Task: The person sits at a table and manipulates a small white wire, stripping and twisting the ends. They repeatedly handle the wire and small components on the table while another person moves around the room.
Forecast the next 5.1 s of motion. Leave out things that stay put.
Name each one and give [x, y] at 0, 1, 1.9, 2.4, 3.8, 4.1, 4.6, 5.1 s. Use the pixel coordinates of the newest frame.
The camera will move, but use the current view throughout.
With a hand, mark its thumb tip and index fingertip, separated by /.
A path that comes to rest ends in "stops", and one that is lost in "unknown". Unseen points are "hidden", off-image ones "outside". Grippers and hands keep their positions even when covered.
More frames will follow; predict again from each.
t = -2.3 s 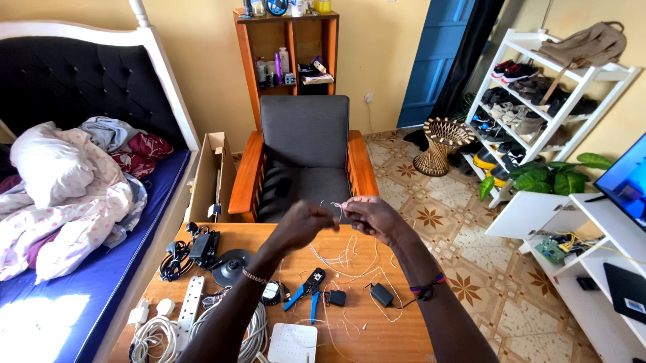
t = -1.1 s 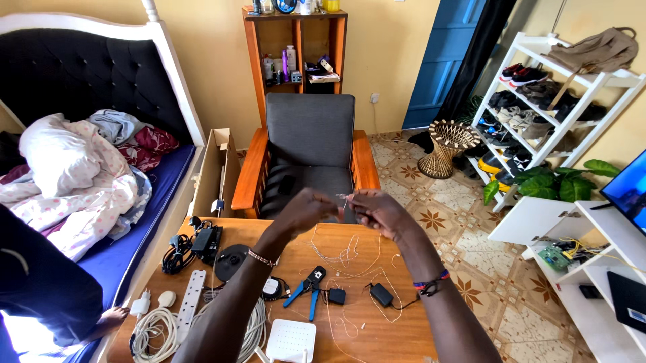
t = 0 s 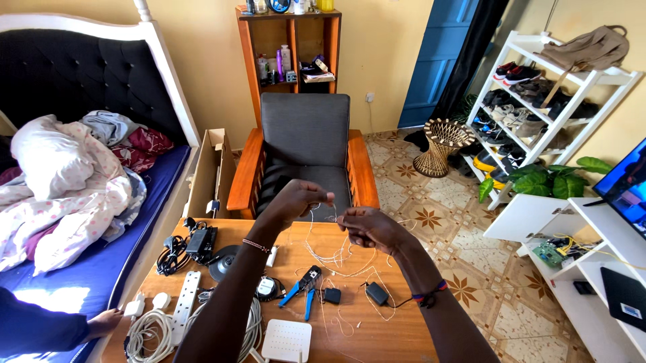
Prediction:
thin white and orange wire: [336, 216] [343, 214] [342, 223] [335, 229] [331, 218] [340, 221] [335, 221] [338, 204]
left hand: [330, 196]/[328, 205] [342, 212]/[346, 221] [341, 215]/[342, 221] [333, 221]/[331, 231] [326, 214]/[330, 224] [339, 214]/[335, 223] [332, 211]/[329, 219] [340, 228]/[342, 237]
right hand: [341, 217]/[344, 228] [346, 213]/[349, 220] [344, 220]/[347, 237] [336, 231]/[341, 243] [343, 220]/[341, 227] [341, 219]/[347, 230] [337, 220]/[342, 232] [350, 200]/[350, 213]

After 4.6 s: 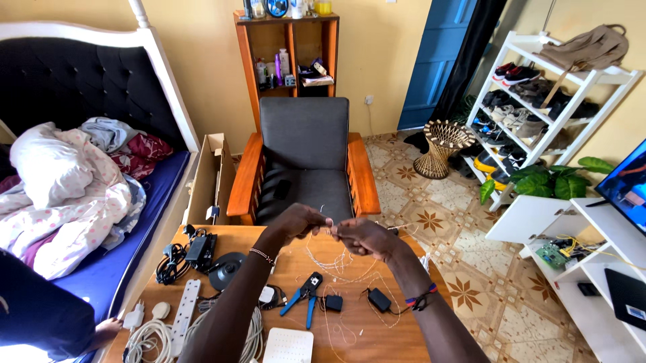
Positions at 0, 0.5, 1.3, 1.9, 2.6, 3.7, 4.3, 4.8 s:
thin white and orange wire: [332, 230] [335, 213] [338, 217] [330, 226] [331, 227] [333, 240] [327, 223] [337, 217]
left hand: [329, 220]/[327, 228] [337, 237]/[340, 246] [336, 222]/[338, 234] [330, 212]/[330, 224] [332, 218]/[333, 230] [324, 221]/[329, 230] [322, 226]/[328, 232] [341, 231]/[343, 237]
right hand: [335, 229]/[340, 241] [347, 208]/[348, 221] [338, 213]/[339, 220] [331, 225]/[338, 240] [336, 221]/[333, 240] [339, 236]/[341, 249] [335, 219]/[340, 232] [343, 215]/[345, 223]

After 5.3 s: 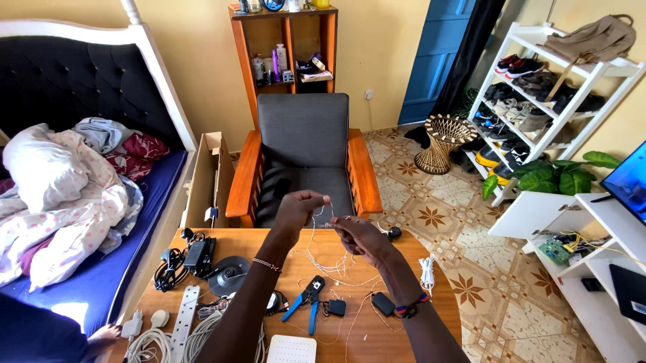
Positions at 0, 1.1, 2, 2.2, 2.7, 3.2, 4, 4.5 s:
thin white and orange wire: [333, 217] [332, 204] [330, 211] [331, 211] [333, 211] [342, 207] [347, 208] [331, 207]
left hand: [325, 199]/[325, 204] [323, 210]/[326, 213] [319, 201]/[324, 203] [330, 222]/[331, 226] [325, 201]/[325, 202] [340, 232]/[341, 229] [348, 225]/[349, 220] [327, 179]/[327, 179]
right hand: [335, 218]/[346, 232] [340, 210]/[337, 204] [335, 217]/[333, 213] [336, 212]/[338, 209] [337, 215]/[335, 209] [345, 208]/[344, 203] [356, 207]/[353, 202] [339, 211]/[336, 205]

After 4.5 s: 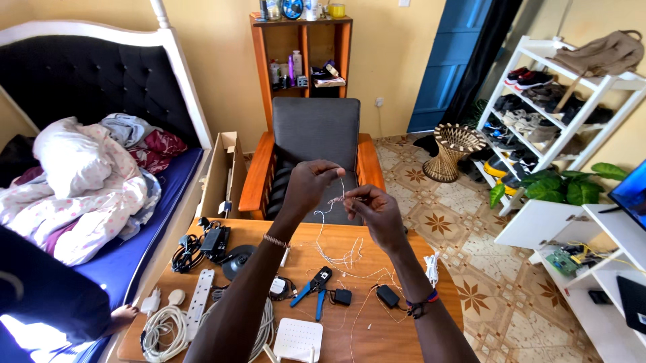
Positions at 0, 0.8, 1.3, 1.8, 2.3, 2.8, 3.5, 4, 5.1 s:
thin white and orange wire: [342, 198] [345, 183] [342, 168] [359, 168] [358, 177] [346, 190] [336, 187] [352, 188] [392, 174]
left hand: [340, 172]/[340, 172] [340, 172]/[339, 171] [333, 154]/[327, 156] [334, 176]/[338, 176] [357, 207]/[362, 204] [330, 201]/[332, 202] [326, 167]/[328, 169] [346, 167]/[343, 166] [367, 165]/[367, 165]
right hand: [350, 202]/[347, 197] [353, 186]/[351, 183] [350, 178]/[347, 176] [358, 165]/[359, 164] [360, 170]/[354, 161] [352, 175]/[344, 174] [341, 187]/[328, 184] [359, 192]/[343, 194] [393, 181]/[384, 180]

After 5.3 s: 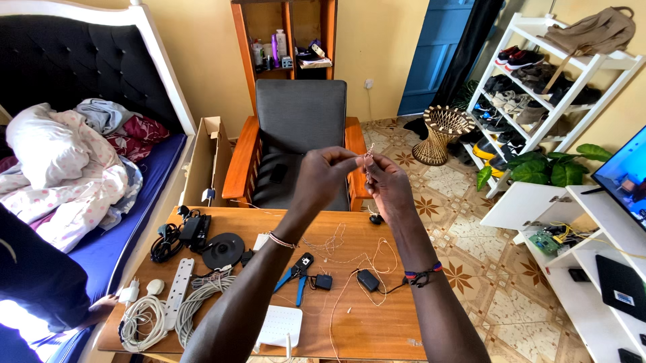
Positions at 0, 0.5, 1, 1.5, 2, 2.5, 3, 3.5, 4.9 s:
thin white and orange wire: [367, 159] [368, 165] [360, 169] [336, 167] [344, 165] [355, 165] [358, 171] [355, 171] [351, 179]
left hand: [359, 162]/[359, 163] [359, 177]/[359, 180] [337, 168]/[335, 167] [333, 151]/[333, 151] [323, 152]/[321, 153] [345, 171]/[346, 174] [350, 186]/[351, 199] [348, 187]/[350, 198] [337, 169]/[333, 168]
right hand: [369, 160]/[363, 160] [379, 158]/[372, 152] [366, 159]/[361, 163] [342, 175]/[331, 175] [347, 170]/[339, 168] [363, 160]/[353, 159] [367, 164]/[358, 162] [364, 162]/[356, 159] [355, 166]/[353, 169]

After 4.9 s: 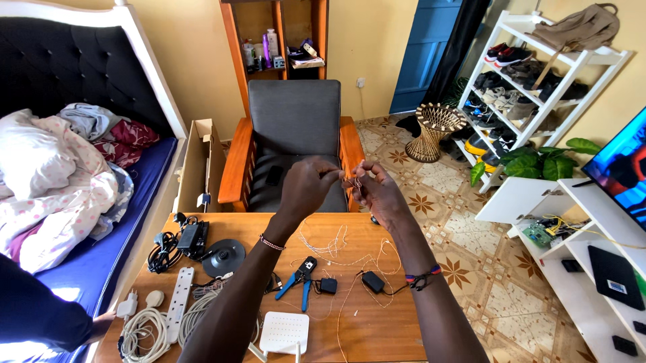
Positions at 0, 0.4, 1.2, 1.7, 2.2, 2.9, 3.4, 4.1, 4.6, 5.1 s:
thin white and orange wire: [356, 183] [336, 181] [360, 167] [366, 173] [376, 188] [340, 198] [349, 194] [352, 187] [347, 183] [328, 180]
left hand: [342, 173]/[338, 172] [330, 157]/[330, 155] [342, 177]/[338, 178] [364, 199]/[364, 205] [358, 195]/[356, 195] [335, 174]/[335, 175] [337, 179]/[334, 185] [343, 178]/[347, 173] [344, 189]/[344, 190] [326, 188]/[324, 187]
right hand: [360, 169]/[357, 172] [342, 183]/[330, 183] [367, 169]/[360, 160] [374, 169]/[368, 165] [385, 171]/[378, 175] [346, 196]/[331, 196] [351, 190]/[341, 185] [354, 185]/[345, 185] [349, 183]/[342, 179] [333, 178]/[320, 173]

